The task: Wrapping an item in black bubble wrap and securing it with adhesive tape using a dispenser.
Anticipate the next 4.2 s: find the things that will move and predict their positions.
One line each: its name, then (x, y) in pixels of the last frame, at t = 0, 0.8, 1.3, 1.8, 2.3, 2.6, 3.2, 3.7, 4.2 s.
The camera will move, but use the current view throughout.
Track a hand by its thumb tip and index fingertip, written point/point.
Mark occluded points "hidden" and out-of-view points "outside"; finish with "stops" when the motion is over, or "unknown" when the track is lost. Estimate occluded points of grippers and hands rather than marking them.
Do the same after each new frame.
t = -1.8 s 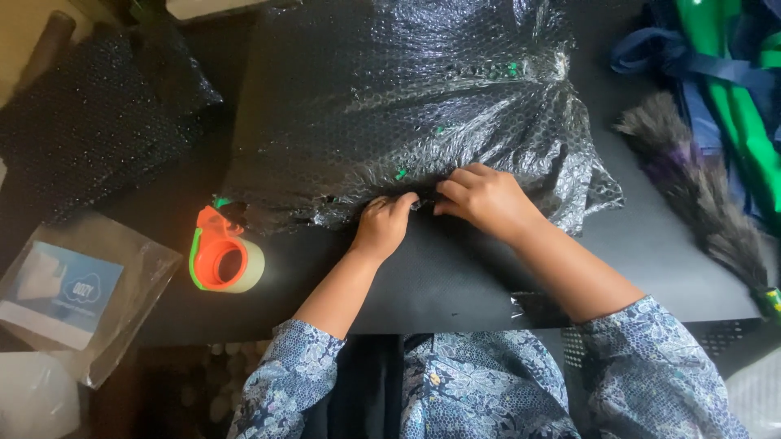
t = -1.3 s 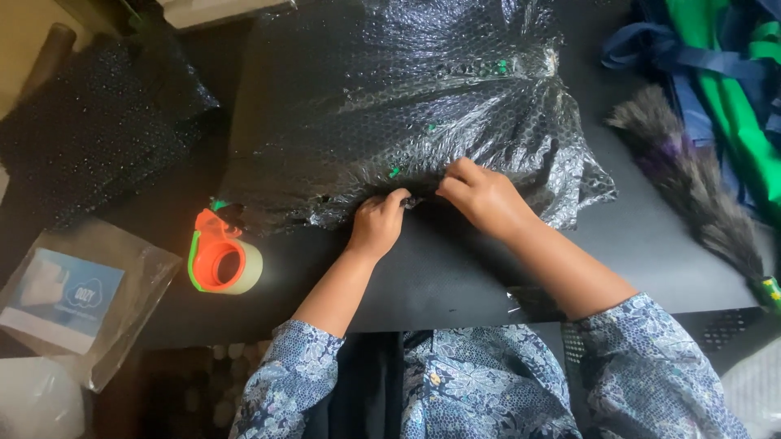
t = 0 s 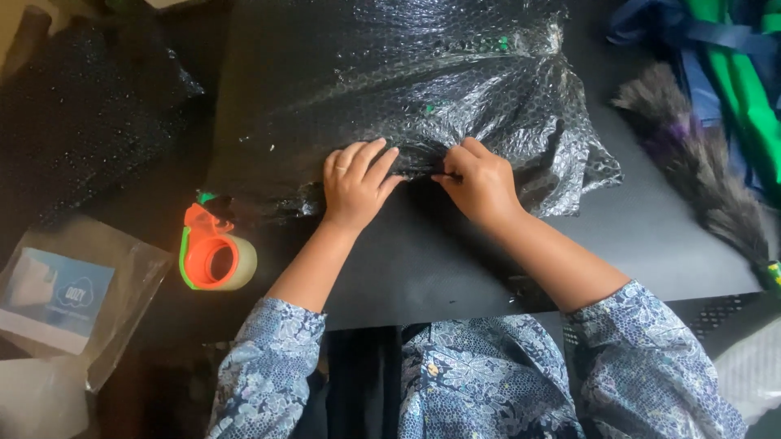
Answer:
black bubble-wrapped package: (397, 83) (409, 114) (394, 113) (399, 95) (400, 80) (402, 82) (438, 68) (448, 80) (450, 84)
left hand: (405, 173)/(396, 152) (401, 166)/(399, 154) (401, 172)/(396, 159) (399, 176)/(394, 155) (399, 174)/(392, 154) (398, 178)/(387, 149) (293, 181)/(281, 172) (355, 250)/(338, 228) (378, 212)/(367, 230)
right hand: (443, 177)/(454, 171) (651, 330)/(647, 326) (624, 311)/(626, 317) (411, 209)/(425, 209) (410, 180)/(418, 169) (409, 173)/(407, 167) (497, 128)/(492, 116) (411, 231)/(396, 219) (394, 215)/(396, 213)

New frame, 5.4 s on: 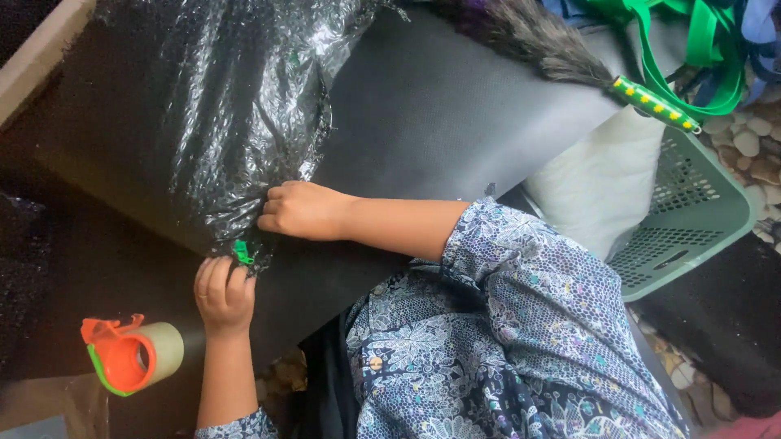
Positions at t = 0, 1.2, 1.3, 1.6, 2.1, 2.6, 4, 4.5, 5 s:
black bubble-wrapped package: (207, 104) (150, 181) (147, 173) (57, 201) (43, 177) (164, 96) (217, 153) (232, 147) (225, 119)
clear tape strip: hidden hidden hidden hidden hidden hidden (471, 217) (448, 217) hidden
left hand: (256, 280)/(244, 268) outside/(58, 425) outside/(60, 412) (21, 427)/(15, 395) outside (172, 264)/(159, 257) (212, 255)/(210, 255) (218, 252)/(216, 252) (218, 248)/(216, 251)
right hand: (267, 220)/(274, 223) (105, 393)/(110, 369) (97, 388)/(75, 376) (6, 416)/(27, 374) (33, 360)/(16, 306) (189, 244)/(176, 233) (489, 230)/(485, 228) (455, 215)/(463, 222) (239, 274)/(234, 259)

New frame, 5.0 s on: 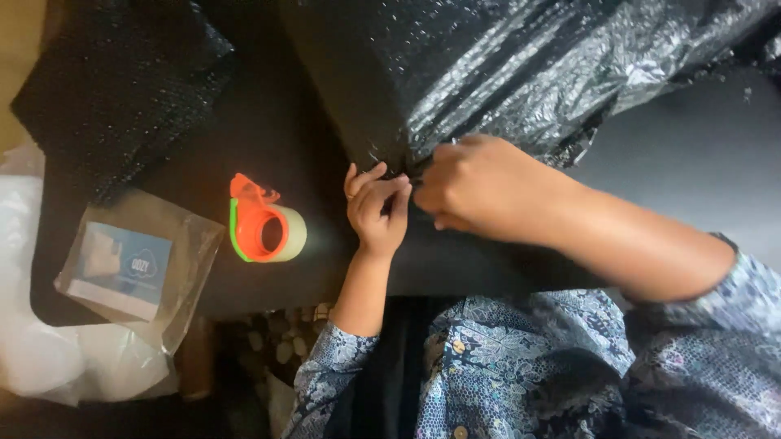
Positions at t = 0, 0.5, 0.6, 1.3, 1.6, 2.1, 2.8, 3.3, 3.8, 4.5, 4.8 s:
black bubble-wrapped package: (500, 61) (497, 37) (497, 36) (552, 22) (544, 23) (460, 44) (463, 43) (459, 35) (469, 29) (474, 31) (477, 32)
left hand: (407, 182)/(404, 184) (407, 182)/(405, 182) (409, 182)/(406, 181) (484, 211)/(468, 187) (451, 189)/(452, 150) (297, 165)/(307, 119) (602, 184)/(626, 178) (596, 191)/(591, 196) (623, 198)/(613, 202) (606, 160)/(611, 161) (605, 158)/(608, 161)
right hand: (439, 223)/(448, 209) (417, 161)/(414, 154) (428, 179)/(425, 173) (690, 122)/(691, 119) (708, 174)/(710, 171) (720, 193)/(766, 163) (665, 186)/(697, 176) (669, 200)/(647, 176) (610, 198)/(610, 190) (637, 199)/(657, 165) (638, 160)/(650, 162)

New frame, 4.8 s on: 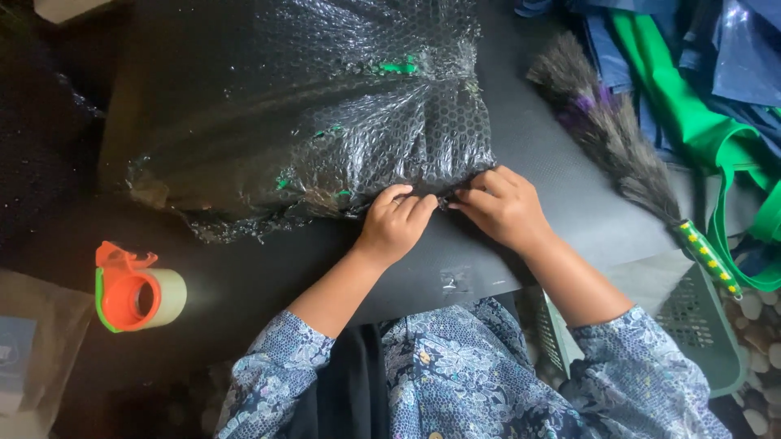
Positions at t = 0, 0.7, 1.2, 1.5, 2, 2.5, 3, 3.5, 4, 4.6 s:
black bubble-wrapped package: (305, 104) (303, 107) (316, 136) (319, 146) (299, 140) (300, 123) (301, 111) (301, 106) (297, 105) (291, 104)
clear tape strip: (455, 282) (455, 282) (455, 282) (455, 282) (413, 360) hidden hidden hidden hidden hidden
left hand: (430, 198)/(433, 199) (426, 189)/(418, 189) (429, 188)/(419, 190) (429, 187)/(415, 188) (428, 193)/(417, 186) (428, 193)/(416, 185) (426, 191)/(417, 186) (429, 191)/(419, 186) (428, 193)/(417, 188) (287, 192)/(281, 168)
right hand: (458, 196)/(465, 198) (455, 196)/(471, 169) (499, 302)/(502, 304) (470, 310)/(473, 314) (411, 344)/(425, 352) (444, 230)/(444, 226) (454, 192)/(451, 179) (448, 211)/(449, 213) (444, 191)/(446, 168) (470, 208)/(484, 191)

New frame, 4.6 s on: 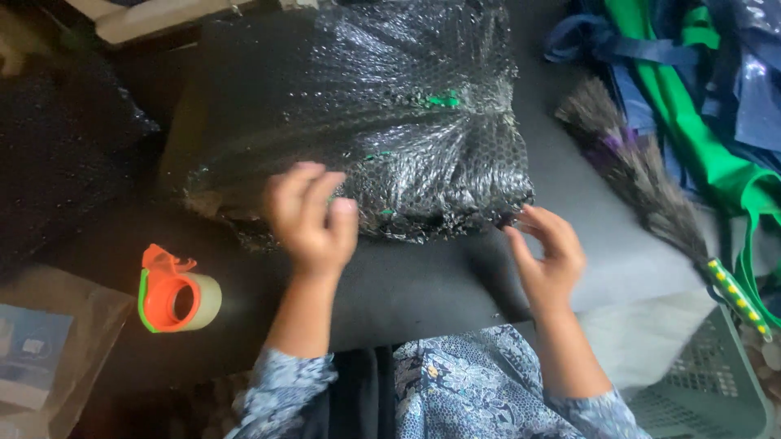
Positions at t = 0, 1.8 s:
black bubble-wrapped package: (354, 122) (370, 119)
feather duster: (647, 185) (617, 49)
left hand: (342, 202)/(337, 180) (224, 211)/(175, 192)
right hand: (506, 229)/(521, 212) (661, 189)/(656, 172)

